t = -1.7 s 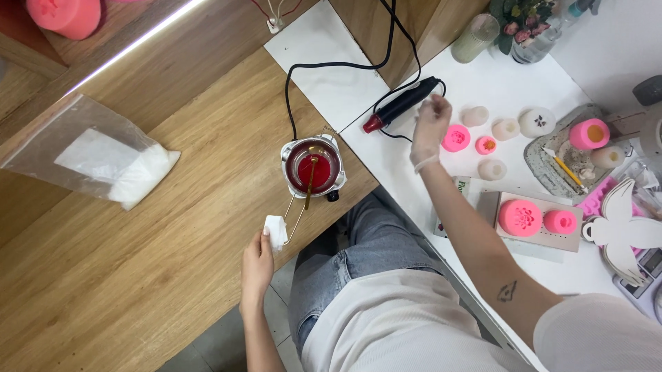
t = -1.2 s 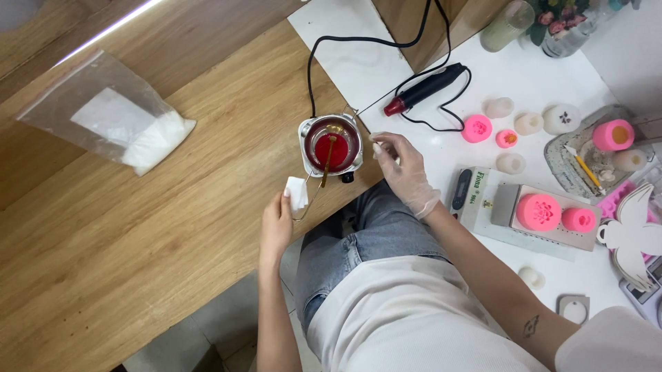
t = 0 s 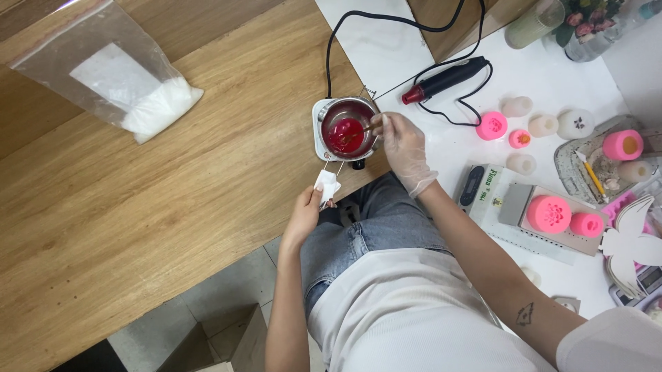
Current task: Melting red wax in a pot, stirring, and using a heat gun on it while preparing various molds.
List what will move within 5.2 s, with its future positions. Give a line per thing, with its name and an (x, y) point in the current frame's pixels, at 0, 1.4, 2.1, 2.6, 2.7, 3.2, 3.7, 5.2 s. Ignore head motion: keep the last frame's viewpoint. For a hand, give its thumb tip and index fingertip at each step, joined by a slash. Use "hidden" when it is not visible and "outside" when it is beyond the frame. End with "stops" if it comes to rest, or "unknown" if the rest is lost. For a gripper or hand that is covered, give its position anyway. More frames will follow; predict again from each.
folded white tissue: (327, 186) (326, 182) (308, 184) (276, 172) (296, 158) (387, 165) (384, 196) (526, 286)
black quilted stool: hidden hidden hidden hidden hidden (418, 355) outside hidden
left hand: (320, 185)/(331, 194) (317, 182)/(328, 187) (300, 184)/(312, 188) (272, 179)/(284, 180) (291, 166)/(299, 168) (377, 168)/(382, 163) (373, 197)/(378, 185) (530, 282)/(524, 282)
right hand: (384, 118)/(376, 117) (386, 97)/(378, 104) (386, 98)/(381, 92) (434, 170)/(427, 162) (451, 224)/(441, 221) (445, 345)/(443, 351) (457, 357)/(453, 364) unknown

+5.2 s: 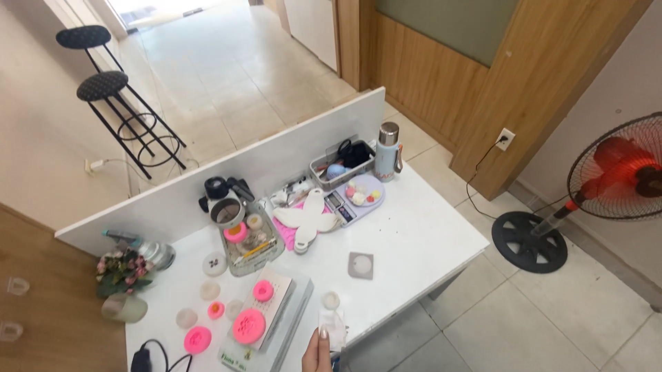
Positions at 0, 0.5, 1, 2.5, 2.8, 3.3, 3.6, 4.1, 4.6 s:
folded white tissue: (332, 329) (333, 277) (343, 211) (395, 129) (397, 145) (409, 175) (416, 194) (429, 226) (420, 184)
light blue thermos bottle: (387, 158) (387, 158) (387, 158) (409, 150) (425, 181) (449, 176) (449, 182) stops
steel thermos cap with orange interior: (389, 132) (389, 132) (389, 132) (406, 125) (418, 129) (410, 192) (407, 229) (401, 229) (401, 229)
left hand: (325, 331)/(332, 325) (326, 279)/(319, 261) (355, 217)/(349, 207) (417, 145)/(401, 132) (431, 144)/(405, 143) (386, 202)/(407, 202) (384, 239)/(409, 235) (441, 217)/(432, 227) (447, 183)/(424, 184)

